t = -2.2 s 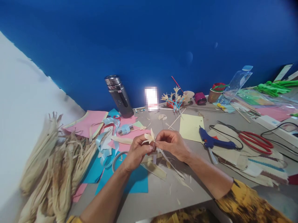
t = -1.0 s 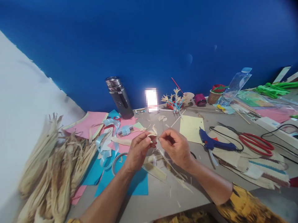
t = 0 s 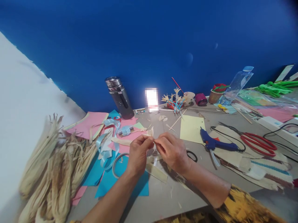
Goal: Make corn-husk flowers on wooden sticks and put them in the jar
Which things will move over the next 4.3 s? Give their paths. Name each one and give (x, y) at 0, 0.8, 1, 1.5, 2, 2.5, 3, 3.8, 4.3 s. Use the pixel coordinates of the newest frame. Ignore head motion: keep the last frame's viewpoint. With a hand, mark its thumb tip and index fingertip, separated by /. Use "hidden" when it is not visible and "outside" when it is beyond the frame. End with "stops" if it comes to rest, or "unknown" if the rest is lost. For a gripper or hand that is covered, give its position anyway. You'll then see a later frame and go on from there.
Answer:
corn-husk flower on a wooden stick: (150, 134) (149, 136) (149, 135) (150, 136) (151, 136) (150, 139) (148, 140) (151, 136) (150, 136)
left hand: (153, 137)/(152, 142) (157, 141)/(154, 140) (157, 140)/(155, 142) (156, 140)/(155, 143) (158, 142)/(155, 143) (158, 144)/(157, 142) (159, 144)/(156, 143) (155, 147)/(157, 137) (158, 145)/(155, 142)
right hand: (158, 141)/(155, 145) (157, 142)/(161, 147) (159, 143)/(161, 147) (156, 144)/(158, 148) (157, 147)/(159, 147) (158, 145)/(161, 148) stops

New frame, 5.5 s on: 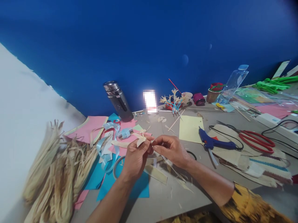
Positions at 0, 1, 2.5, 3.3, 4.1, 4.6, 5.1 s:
corn-husk flower on a wooden stick: (141, 139) (140, 137) (135, 126) (131, 113) (140, 124) (154, 130) (161, 126)
left hand: (151, 141)/(152, 140) (146, 138)/(147, 139) (149, 131)/(140, 133) (145, 130)/(144, 132) (152, 138)/(153, 141) stops
right hand: (152, 149)/(153, 148) (156, 145)/(154, 147) (153, 151)/(152, 154) (154, 147)/(153, 149) (156, 142)/(155, 143) (156, 144)/(155, 144) (157, 144)/(156, 145)

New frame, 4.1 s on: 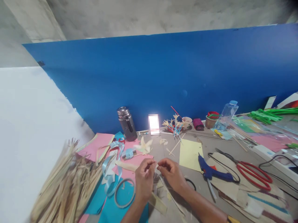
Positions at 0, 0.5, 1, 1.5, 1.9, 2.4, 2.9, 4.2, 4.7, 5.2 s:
corn-husk flower on a wooden stick: (146, 147) (157, 154) (164, 151) (159, 145) (159, 142) (163, 146) (158, 139) (152, 141) (163, 141) (164, 142)
left hand: (155, 163)/(156, 166) (154, 164)/(156, 165) (155, 165)/(157, 166) (156, 166)/(156, 168) (157, 167)/(157, 169) (157, 166)/(158, 169) (156, 165)/(156, 166) (157, 165)/(157, 166) (163, 169)/(164, 170) (162, 167)/(163, 169)

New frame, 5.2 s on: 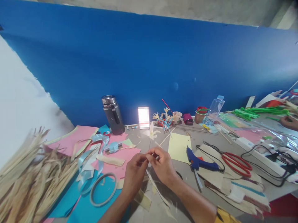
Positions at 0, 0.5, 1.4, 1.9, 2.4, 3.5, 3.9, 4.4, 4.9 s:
corn-husk flower on a wooden stick: (152, 133) (143, 133) (150, 104) (156, 110) (156, 117) stops
small corn-husk petal: hidden hidden hidden hidden hidden hidden (155, 135) (155, 133) (164, 173)
small corn-husk petal: hidden hidden hidden hidden hidden hidden hidden (156, 134) (165, 180)
left hand: (148, 159)/(149, 161) (147, 153)/(146, 153) (152, 121)/(153, 121) (160, 122)/(161, 123) (161, 123)/(159, 122) (146, 135)/(145, 139) (155, 136)/(154, 136) (158, 137)/(154, 137) (167, 179)/(160, 168)
right hand: (149, 156)/(146, 157) (150, 155)/(147, 156) (159, 159)/(158, 165) (160, 158)/(160, 162) (161, 158)/(161, 163) (173, 203)/(179, 220) (170, 211)/(173, 222) (172, 211)/(173, 222) (164, 174)/(164, 175)

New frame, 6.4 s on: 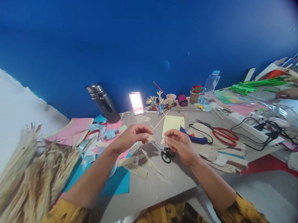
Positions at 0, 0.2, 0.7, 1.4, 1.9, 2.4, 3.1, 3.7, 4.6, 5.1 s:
small corn-husk petal: (151, 138) (150, 142) (148, 144) (146, 141) (147, 150) (149, 148) (150, 146) (148, 149) (150, 143) (151, 145)
small corn-husk petal: (163, 141) (158, 150) (154, 155) (152, 156) (154, 155) (155, 156) (158, 153) (157, 150) (156, 147) (155, 149)
left hand: (149, 136)/(151, 134) (149, 145)/(151, 139) (146, 137)/(145, 139) (147, 146)/(147, 150) (144, 148)/(148, 156) (149, 148)/(147, 153) (148, 148)/(147, 153) (147, 147)/(146, 156) (152, 150)/(152, 150) (150, 151)/(150, 150)
right hand: (163, 138)/(165, 137) (158, 147)/(157, 146) (150, 149)/(154, 152) (149, 147)/(152, 147) (148, 148)/(150, 151) (149, 149)/(152, 150) (152, 145)/(156, 148) (156, 146)/(152, 149) (159, 143)/(159, 140) (157, 147)/(154, 143)

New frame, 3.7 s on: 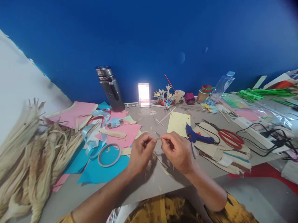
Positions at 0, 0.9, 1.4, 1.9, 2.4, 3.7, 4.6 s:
small corn-husk petal: (157, 140) (159, 135) (160, 136) (158, 135) (161, 142) (156, 134) (155, 132)
small corn-husk petal: (167, 143) (166, 139) (164, 141) (166, 140) (164, 141) (159, 137) (158, 134)
left hand: (156, 139)/(155, 147) (162, 142)/(160, 142) (159, 143)/(158, 142) (160, 141)/(157, 145) (164, 144)/(160, 150) (160, 139)/(156, 140) (157, 137)/(155, 140)
right hand: (165, 139)/(161, 141) (169, 136)/(168, 133) (166, 139)/(163, 135) (170, 131)/(166, 135) (164, 134)/(166, 141) (160, 134)/(162, 137) (156, 135)/(158, 139)

